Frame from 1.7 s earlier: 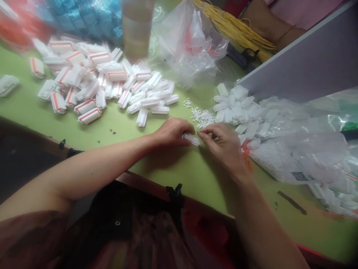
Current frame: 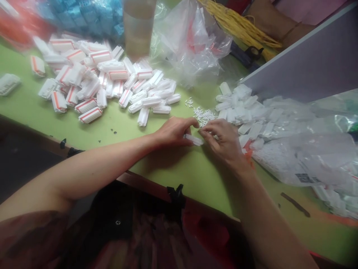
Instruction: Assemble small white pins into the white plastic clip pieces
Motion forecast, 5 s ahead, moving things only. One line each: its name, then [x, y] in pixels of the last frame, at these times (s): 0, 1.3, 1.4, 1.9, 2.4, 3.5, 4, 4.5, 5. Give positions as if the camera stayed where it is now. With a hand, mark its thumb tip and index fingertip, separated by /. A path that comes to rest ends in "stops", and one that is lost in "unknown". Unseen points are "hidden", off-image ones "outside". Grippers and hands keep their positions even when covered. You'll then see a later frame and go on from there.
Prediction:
right hand: [200, 130]/[198, 132] [209, 128]/[206, 129] [205, 126]/[204, 128] [209, 133]/[206, 134] [201, 134]/[201, 136] [207, 131]/[206, 132] [201, 133]/[198, 135] [194, 133]/[191, 137] [197, 137]/[193, 135]

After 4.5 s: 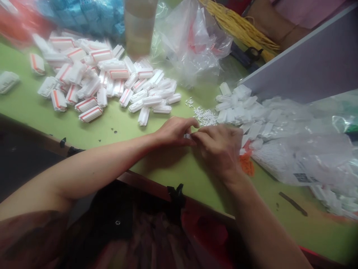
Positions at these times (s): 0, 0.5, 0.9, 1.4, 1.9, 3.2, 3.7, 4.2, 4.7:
white plastic clip piece: [189, 137] [190, 138] [188, 137] [190, 138] [194, 140] [189, 137] [194, 147] [195, 143] [191, 141]
left hand: [193, 144]/[197, 130] [193, 143]/[197, 130] [193, 143]/[196, 130] [193, 143]/[196, 130] [191, 144]/[197, 130] [191, 141]/[197, 129] [193, 151]/[188, 146] [196, 146]/[193, 138] [196, 145]/[194, 132]
right hand: [195, 133]/[191, 137] [198, 137]/[194, 134] [194, 136]/[191, 137] [196, 135]/[195, 137] [204, 131]/[202, 134] [193, 140]/[189, 140] [194, 134]/[192, 134] [206, 138]/[204, 139] [195, 138]/[194, 140]

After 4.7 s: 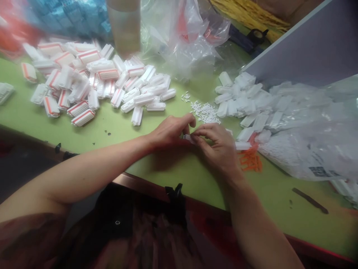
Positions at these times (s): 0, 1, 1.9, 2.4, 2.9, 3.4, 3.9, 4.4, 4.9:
right hand: [192, 135]/[191, 137] [227, 131]/[222, 132] [214, 134]/[213, 137] [214, 135]/[212, 138] [206, 134]/[203, 138] [201, 144]/[196, 141] [228, 129]/[224, 126] [211, 131]/[209, 133] [209, 135]/[207, 136]

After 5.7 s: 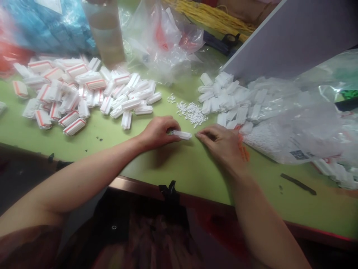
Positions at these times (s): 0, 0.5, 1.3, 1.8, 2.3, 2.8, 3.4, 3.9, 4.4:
right hand: [197, 134]/[198, 137] [191, 133]/[190, 135] [205, 127]/[200, 128] [198, 127]/[197, 129] [197, 130]/[195, 132] [189, 134]/[188, 135] [188, 141]/[184, 139] [197, 127]/[195, 128] [194, 132]/[193, 133]

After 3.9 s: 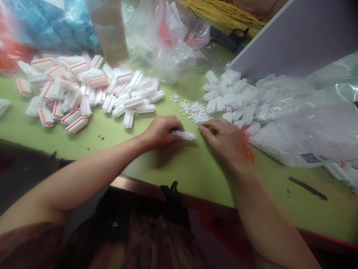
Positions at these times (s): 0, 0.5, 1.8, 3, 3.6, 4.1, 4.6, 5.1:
white plastic clip piece: [186, 135] [186, 136] [186, 136] [184, 136] [183, 134] [186, 136] [186, 136] [177, 134]
left hand: [183, 139]/[181, 134] [183, 140]/[182, 134] [183, 139]/[182, 134] [184, 139]/[182, 134] [184, 139]/[181, 134] [182, 139]/[181, 134] [183, 139]/[182, 132] [184, 140]/[185, 125]
right hand: [201, 127]/[199, 128] [198, 132]/[197, 133] [201, 126]/[202, 125] [191, 132]/[191, 134] [187, 140]/[185, 138] [205, 128]/[205, 129] [197, 130]/[197, 131] [184, 132]/[181, 134]

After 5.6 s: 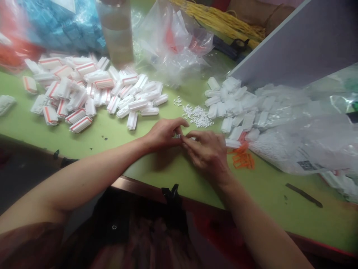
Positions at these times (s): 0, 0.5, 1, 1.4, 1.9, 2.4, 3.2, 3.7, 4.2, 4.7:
white plastic clip piece: [178, 137] [187, 140] [188, 140] [186, 139] [181, 138] [180, 138] [187, 140] [181, 138] [185, 139] [188, 140]
right hand: [185, 144]/[180, 138] [199, 128]/[199, 127] [201, 132]/[200, 131] [193, 134]/[193, 136] [187, 136]/[184, 137] [186, 143]/[183, 138] [194, 133]/[194, 135] [188, 137]/[185, 138] [193, 140]/[187, 134] [210, 131]/[205, 128]

